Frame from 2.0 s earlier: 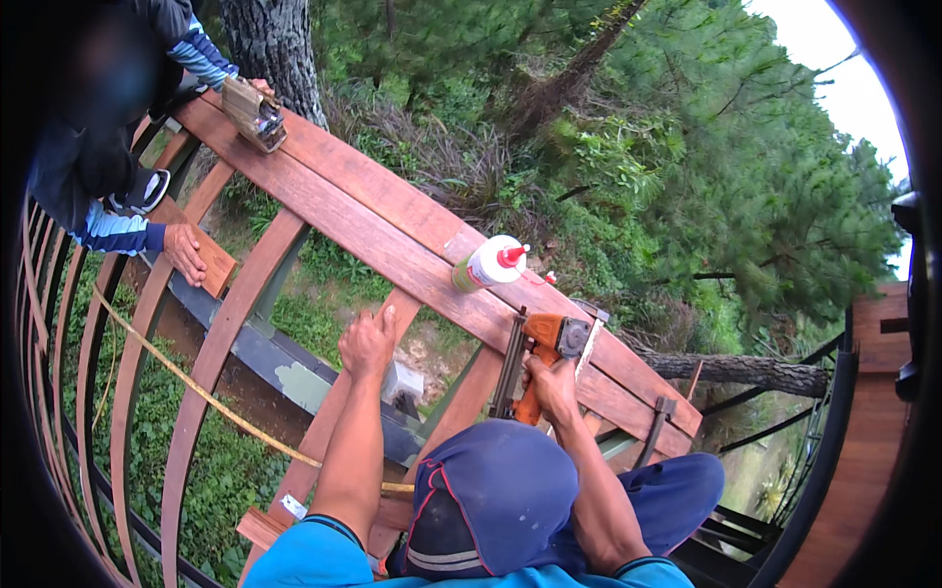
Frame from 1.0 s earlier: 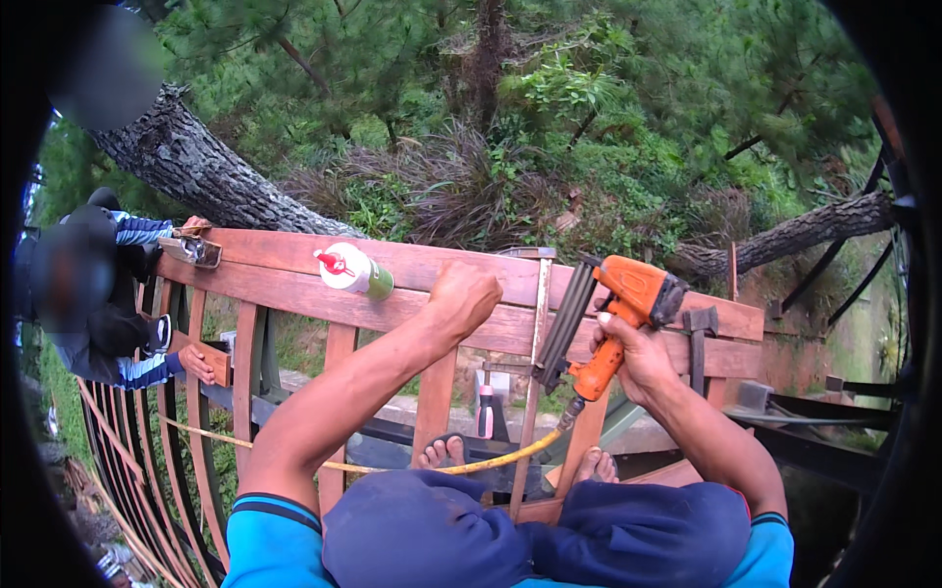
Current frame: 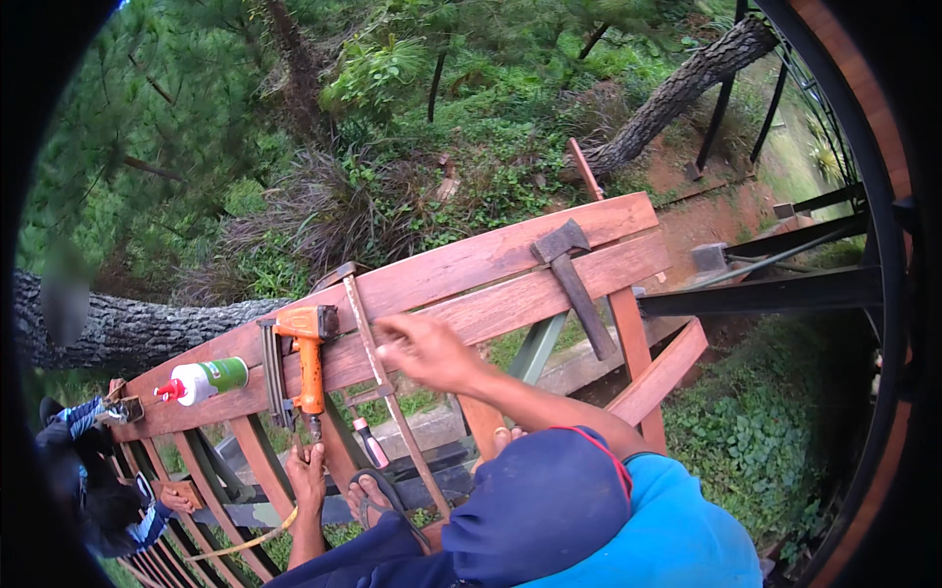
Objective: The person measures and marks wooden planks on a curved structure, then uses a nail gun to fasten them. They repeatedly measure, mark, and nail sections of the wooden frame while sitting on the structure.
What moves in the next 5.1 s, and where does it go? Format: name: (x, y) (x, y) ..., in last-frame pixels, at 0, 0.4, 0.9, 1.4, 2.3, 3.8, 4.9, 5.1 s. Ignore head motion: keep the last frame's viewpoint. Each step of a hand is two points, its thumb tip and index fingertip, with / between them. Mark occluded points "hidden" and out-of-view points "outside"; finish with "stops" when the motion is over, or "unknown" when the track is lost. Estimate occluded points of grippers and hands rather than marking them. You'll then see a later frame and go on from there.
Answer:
metal bar clamp with pink and black handle: (380, 379) (380, 379) (380, 379) (389, 385) (376, 365) (378, 364) (533, 241) (559, 298)
hatchet with dark handle: (574, 279) (567, 271) (630, 247) stops
left hand: (319, 444)/(313, 457) (322, 438)/(312, 450) (328, 447)/(311, 443) (369, 454)/(369, 455) (411, 362)/(403, 352) (400, 347)/(398, 349) (583, 190)/(560, 205) (595, 275)/(584, 279)
right hand: (388, 355)/(385, 325) (567, 302)/(569, 269) (614, 266)/(621, 239) (385, 429)/(369, 432) (382, 434)/(371, 425) (388, 439)/(371, 435) (515, 283)/(518, 259) (557, 359)/(563, 323)

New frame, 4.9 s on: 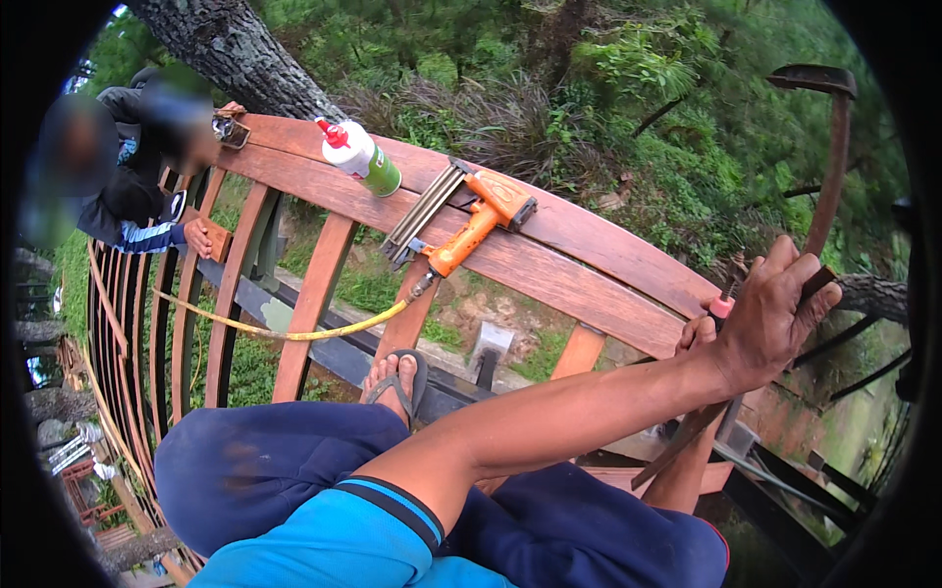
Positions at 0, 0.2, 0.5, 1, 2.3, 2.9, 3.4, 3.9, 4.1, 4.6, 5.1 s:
metal bar clamp with pink and black handle: (787, 301) (728, 354) (677, 369) (663, 362) (646, 349) (653, 352) (667, 352) (670, 356) (649, 348) (665, 350) (657, 352)
small thin dark spacer stick: hidden hidden hidden (670, 320) (655, 303) (661, 310) (660, 308) (659, 306) (659, 305) hidden hidden
left hand: (834, 300)/(804, 295) (763, 360)/(745, 357) (708, 361)/(688, 369) (687, 326)/(671, 357) (665, 309)/(657, 333) (674, 316)/(663, 324) (683, 322)/(671, 330) (686, 331)/(673, 335) (668, 311)/(656, 320) (680, 322)/(667, 330) (676, 314)/(667, 339)
right hand: (696, 317)/(701, 304) (645, 400)/(669, 378) (618, 402)/(608, 407) (613, 393)/(611, 392) (600, 389)/(596, 389) (607, 390)/(599, 391) (610, 396)/(610, 387) (605, 395)/(611, 389) (598, 393)/(605, 391) (589, 401)/(609, 388) (623, 384)/(614, 380)

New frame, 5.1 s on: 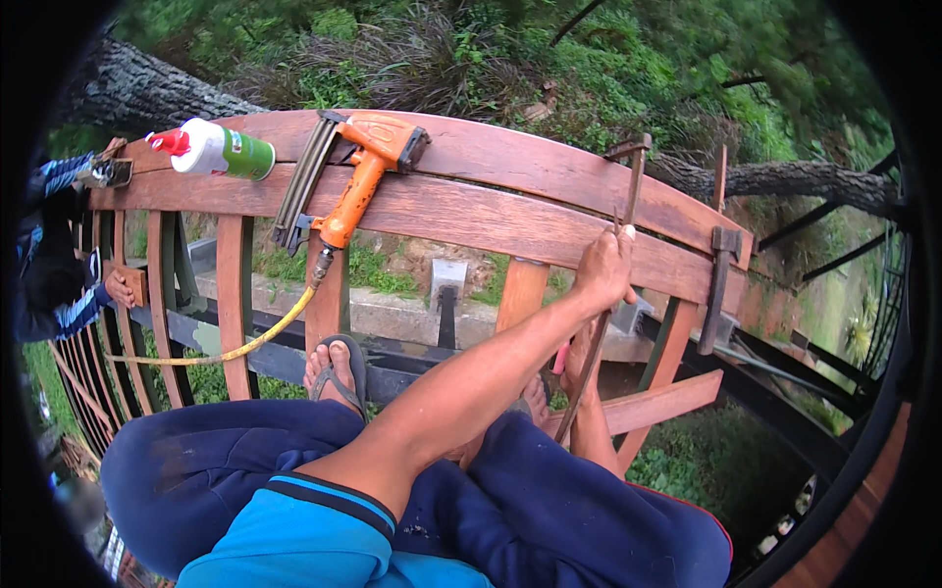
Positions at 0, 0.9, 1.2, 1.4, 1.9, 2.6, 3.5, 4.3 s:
metal bar clamp with pink and black handle: (614, 272) (542, 270) (547, 264) (548, 265) (554, 267) (547, 272) (538, 264) (552, 268)
left hand: (628, 226)/(623, 255) (562, 204)/(570, 234) (561, 202)/(572, 233) (562, 203)/(572, 234) (565, 206)/(574, 237) (556, 208)/(570, 237) (541, 202)/(558, 235) (556, 204)/(570, 241)
right hand: (582, 313)/(572, 309) (555, 306)/(543, 311) (541, 322)/(537, 332) (540, 327)/(536, 332) (544, 331)/(553, 333) (540, 328)/(552, 326) (544, 336)/(558, 336) (537, 337)/(541, 344)

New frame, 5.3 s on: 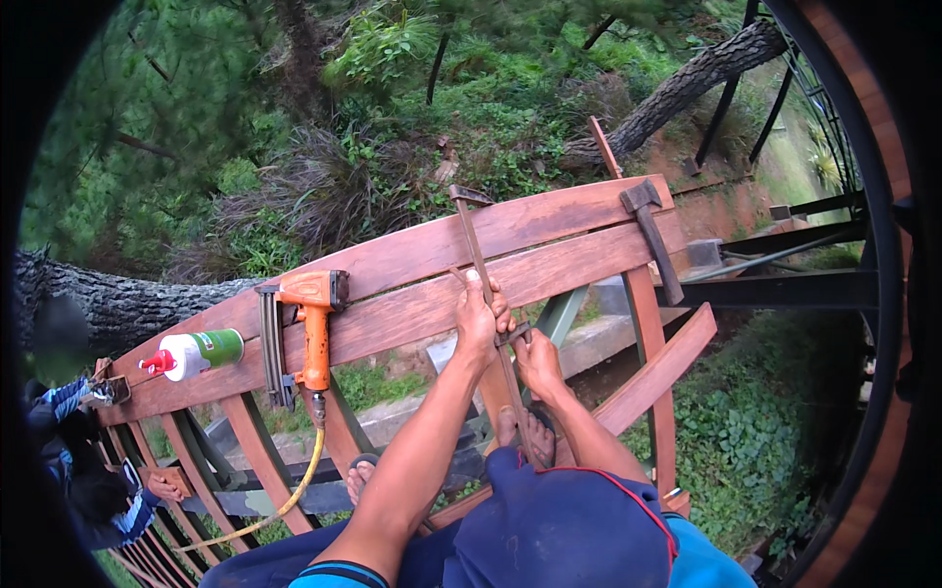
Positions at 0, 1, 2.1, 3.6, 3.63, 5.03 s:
left hand: (466, 271)/(495, 287) (485, 269)/(510, 289) (464, 272)/(460, 291) (446, 273)/(440, 270) (445, 270)/(438, 268) (472, 269)/(479, 277)
right hand: (515, 340)/(521, 336) (518, 345)/(527, 348) (500, 341)/(508, 348) (508, 348)/(515, 343) (509, 350)/(517, 343) (500, 345)/(498, 339)

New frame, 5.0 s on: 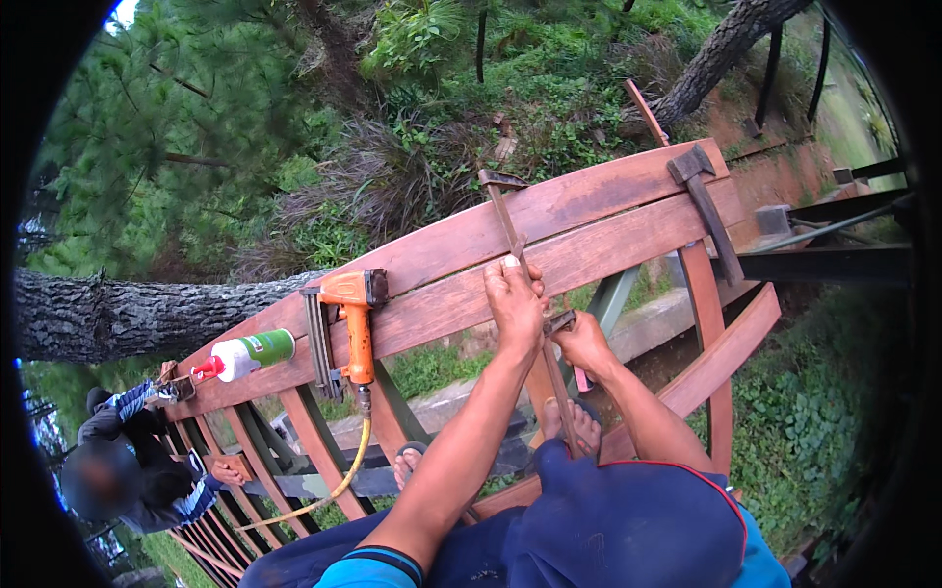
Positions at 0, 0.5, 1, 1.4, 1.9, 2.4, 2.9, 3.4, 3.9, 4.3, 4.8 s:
left hand: (510, 257)/(518, 265) (480, 249)/(471, 245) (492, 254)/(484, 249) (493, 258)/(492, 252) stops
right hand: (548, 332)/(547, 326) (549, 328)/(554, 323) (551, 326)/(554, 326) (550, 327)/(554, 321) (551, 330)/(567, 323) (547, 334)/(550, 335) (549, 339)/(556, 331) (550, 333)/(551, 334) (556, 335)/(567, 320) (553, 341)/(551, 341) (549, 336)/(565, 332)

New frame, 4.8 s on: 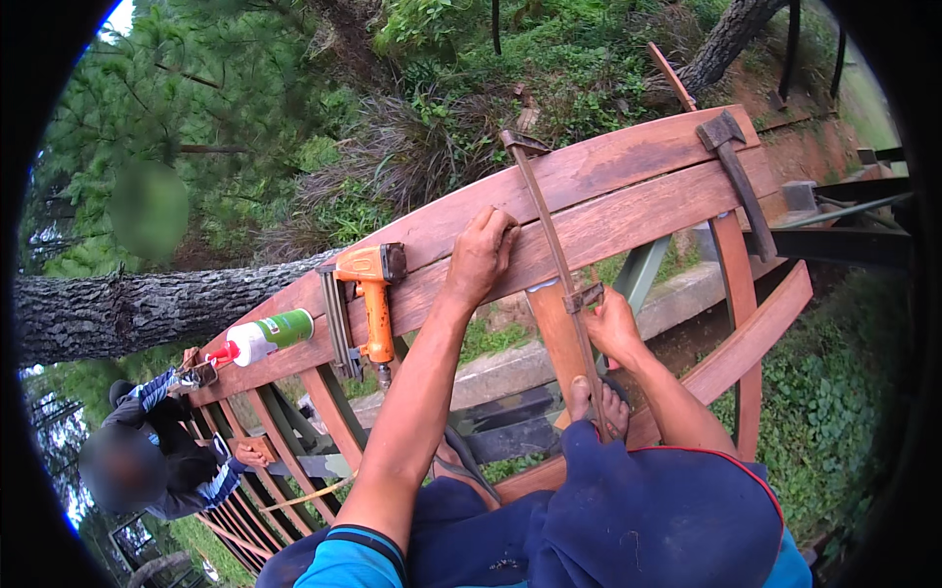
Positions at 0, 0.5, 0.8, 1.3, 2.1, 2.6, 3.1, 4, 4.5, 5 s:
orange pneumatic nail gun: (369, 297) (369, 297) (369, 297) (391, 288) (532, 320) (568, 336) (566, 332) (582, 322) (597, 326) (584, 310)
metal bar clamp with pink and black handle: (565, 279) (575, 257) (549, 241) stops
yellow air hose: (306, 498) (306, 498) (306, 498) (279, 505) (271, 495) (273, 474) (271, 474) (276, 480) (237, 480) (227, 480)
left hand: (515, 230)/(512, 226) (526, 236)/(516, 217) (460, 306)/(443, 274) (402, 374)/(388, 362) (512, 482)/(522, 437) (477, 325)/(450, 271) (453, 298)/(449, 258) (454, 297)/(449, 257) (449, 299)/(444, 261) (442, 304)/(436, 263)
right hand: (576, 309)/(592, 306) (595, 307)/(599, 293) (649, 270)/(650, 240) (422, 338)/(434, 306) (506, 317)/(521, 308) (556, 324)/(562, 315) (551, 327)/(557, 321) (564, 318)/(569, 314) (576, 333)/(577, 302) (557, 326)/(556, 298)

